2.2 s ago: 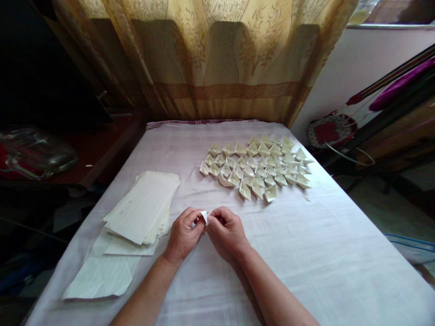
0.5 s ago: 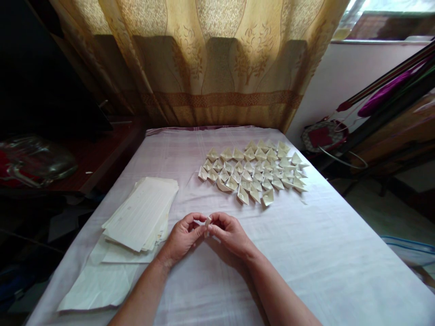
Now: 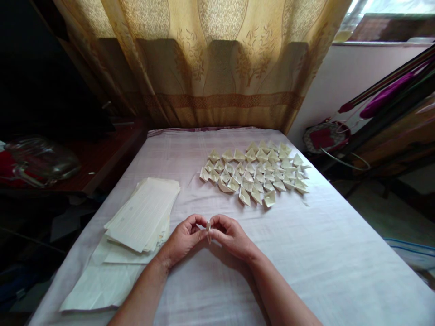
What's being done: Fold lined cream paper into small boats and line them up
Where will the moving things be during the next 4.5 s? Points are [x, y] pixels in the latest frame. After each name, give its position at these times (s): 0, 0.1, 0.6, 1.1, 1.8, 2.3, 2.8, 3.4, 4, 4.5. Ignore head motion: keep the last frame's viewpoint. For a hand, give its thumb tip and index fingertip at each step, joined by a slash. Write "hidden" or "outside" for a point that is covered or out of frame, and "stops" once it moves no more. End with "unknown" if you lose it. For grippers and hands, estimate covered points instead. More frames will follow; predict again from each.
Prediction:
small cream paper boat: [209, 230] [208, 231] [209, 237] [212, 232] [207, 222] [209, 221] [209, 226] [219, 213] [233, 199] [233, 199]
left hand: [209, 230]/[206, 227] [209, 229]/[206, 227] [211, 236]/[203, 235] [209, 228]/[205, 226] [204, 220]/[202, 215] [201, 216]/[201, 218] [201, 222]/[202, 226] [198, 216]/[199, 209] [199, 221]/[201, 218] [198, 222]/[202, 219]
right hand: [208, 231]/[208, 231] [208, 232]/[208, 232] [205, 238]/[209, 235] [211, 225]/[214, 230] [212, 219]/[210, 223] [218, 226]/[215, 226] [215, 228]/[212, 226] [227, 222]/[222, 223] [240, 208]/[236, 209] [238, 207]/[235, 203]

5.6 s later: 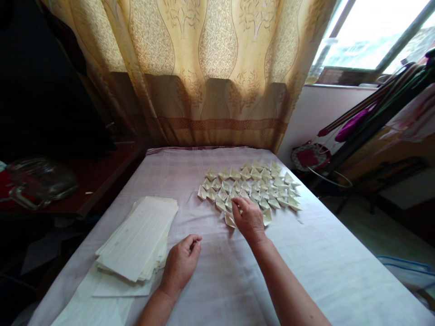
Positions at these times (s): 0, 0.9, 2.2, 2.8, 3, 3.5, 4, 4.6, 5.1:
small cream paper boat: [230, 220] [236, 218] [226, 211] [229, 214] stops
left hand: [198, 243]/[201, 240] [198, 244]/[201, 240] [205, 234]/[211, 232] [207, 234]/[212, 233] [206, 235]/[211, 232] [206, 235]/[211, 233] [206, 236]/[211, 233] [189, 242]/[192, 238] [154, 245]/[151, 231]
right hand: [233, 204]/[230, 203] [242, 227]/[241, 232] [224, 212]/[223, 212] [219, 211]/[220, 212] [229, 230]/[226, 233] [235, 229]/[233, 217] [233, 225]/[230, 217] [232, 236]/[228, 236] [231, 236]/[228, 236]

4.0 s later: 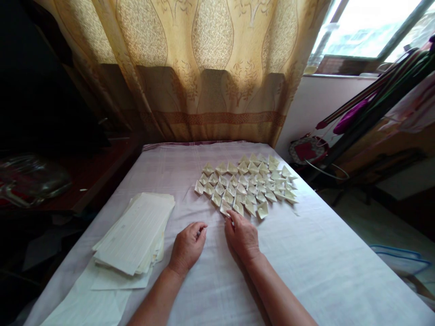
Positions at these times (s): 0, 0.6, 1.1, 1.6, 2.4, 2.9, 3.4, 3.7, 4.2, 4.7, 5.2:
cream lined paper sheet: hidden hidden hidden hidden hidden hidden [140, 231] [143, 233] [154, 231] [155, 230] [196, 248]
whitish lined paper sheet: [136, 232] [136, 232] [136, 232] [136, 232] [133, 232] [124, 230] [111, 213] [119, 210] [124, 210] [133, 210] [140, 225]
stack of cream paper sheets: [140, 249] [140, 249] [140, 249] [140, 249] [140, 249] [140, 249] [140, 249] [140, 249] [140, 249] [140, 249] [146, 240]
left hand: [203, 230]/[208, 227] [185, 236]/[188, 233] [150, 240]/[147, 227] [147, 241]/[145, 228] [146, 246]/[140, 225] [132, 241]/[140, 229] [95, 233]/[104, 225] [102, 230]/[110, 222] [106, 231]/[113, 223] [113, 234]/[121, 221] [159, 252]/[157, 230]
right hand: [229, 219]/[226, 211] [228, 229]/[224, 230] [228, 229]/[225, 229] [227, 230]/[224, 230] [218, 234]/[215, 234] [171, 247]/[159, 240] [156, 247]/[156, 245] [160, 247]/[163, 249] [166, 248]/[170, 252] [182, 230]/[177, 234] [226, 257]/[220, 260]

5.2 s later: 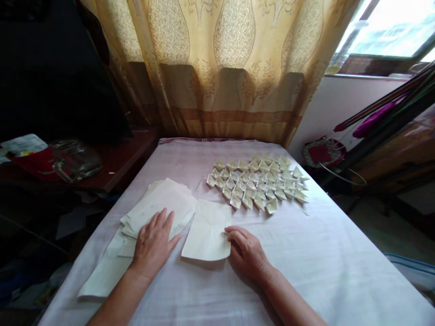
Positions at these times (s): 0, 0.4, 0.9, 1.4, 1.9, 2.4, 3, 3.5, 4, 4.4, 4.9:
cream lined paper sheet: [208, 231] [223, 243] [225, 237] [223, 235] stops
left hand: [173, 233]/[172, 213] [189, 248]/[203, 227] [211, 253]/[218, 253] [219, 244]/[225, 233] [233, 259]/[233, 237] [232, 257]/[233, 237] [231, 257]/[232, 237] [232, 256]/[232, 237] [232, 256]/[232, 238] [231, 256]/[232, 237] [228, 264]/[237, 243]
right hand: [235, 243]/[229, 244] [250, 253]/[244, 253] [247, 251]/[241, 255] [240, 236]/[242, 246] [241, 233]/[241, 222] [241, 233]/[239, 232] [240, 233]/[239, 235] [242, 238]/[239, 241] [236, 245]/[240, 251] [245, 248]/[246, 253] [240, 256]/[231, 236]

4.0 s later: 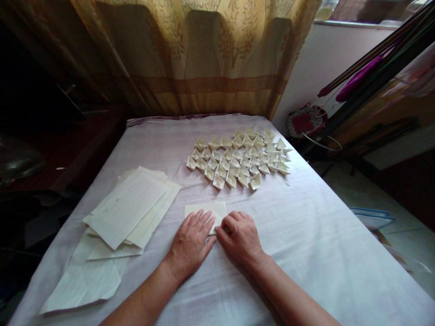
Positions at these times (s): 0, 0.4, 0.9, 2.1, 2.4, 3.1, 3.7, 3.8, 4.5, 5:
cream lined paper sheet: [206, 217] [207, 218] [206, 217] [205, 221] [205, 218] [205, 217] [206, 219] [206, 219] [200, 216] [213, 230]
left hand: [216, 237]/[216, 220] [215, 238]/[216, 219] [213, 245]/[220, 224] [174, 215]/[180, 203] [170, 204]/[172, 192] [208, 250]/[213, 226] [187, 261]/[196, 239] [185, 260]/[192, 240] [204, 234]/[211, 228] [192, 246]/[204, 243]
right hand: [220, 226]/[224, 231] [229, 228]/[231, 232] [225, 235]/[215, 218] [219, 244]/[214, 218] [218, 242]/[211, 219] [225, 252]/[215, 232] [233, 242]/[224, 234] [231, 240]/[225, 235] [220, 229]/[219, 233] [233, 241]/[219, 239]

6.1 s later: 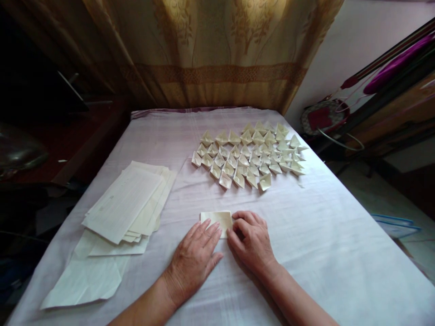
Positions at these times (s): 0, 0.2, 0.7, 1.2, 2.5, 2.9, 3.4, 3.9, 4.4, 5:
cream lined paper sheet: [216, 224] [216, 224] [217, 224] [218, 224] [216, 223] [215, 224] [214, 223] [214, 223] [214, 221] [206, 242]
left hand: [221, 255]/[224, 232] [220, 254]/[224, 232] [217, 252]/[222, 232] [207, 235]/[217, 223] [198, 208]/[202, 208] [205, 259]/[212, 235] [204, 259]/[211, 235] [208, 243]/[209, 222] [209, 235]/[205, 229] [188, 252]/[198, 252]
right hand: [232, 229]/[232, 235] [232, 228]/[233, 236] [233, 229]/[231, 217] [228, 230]/[226, 222] [230, 232]/[228, 223] [229, 233]/[226, 220] [233, 258]/[225, 237] [231, 241]/[225, 238] [223, 235]/[217, 232] [223, 248]/[213, 247]

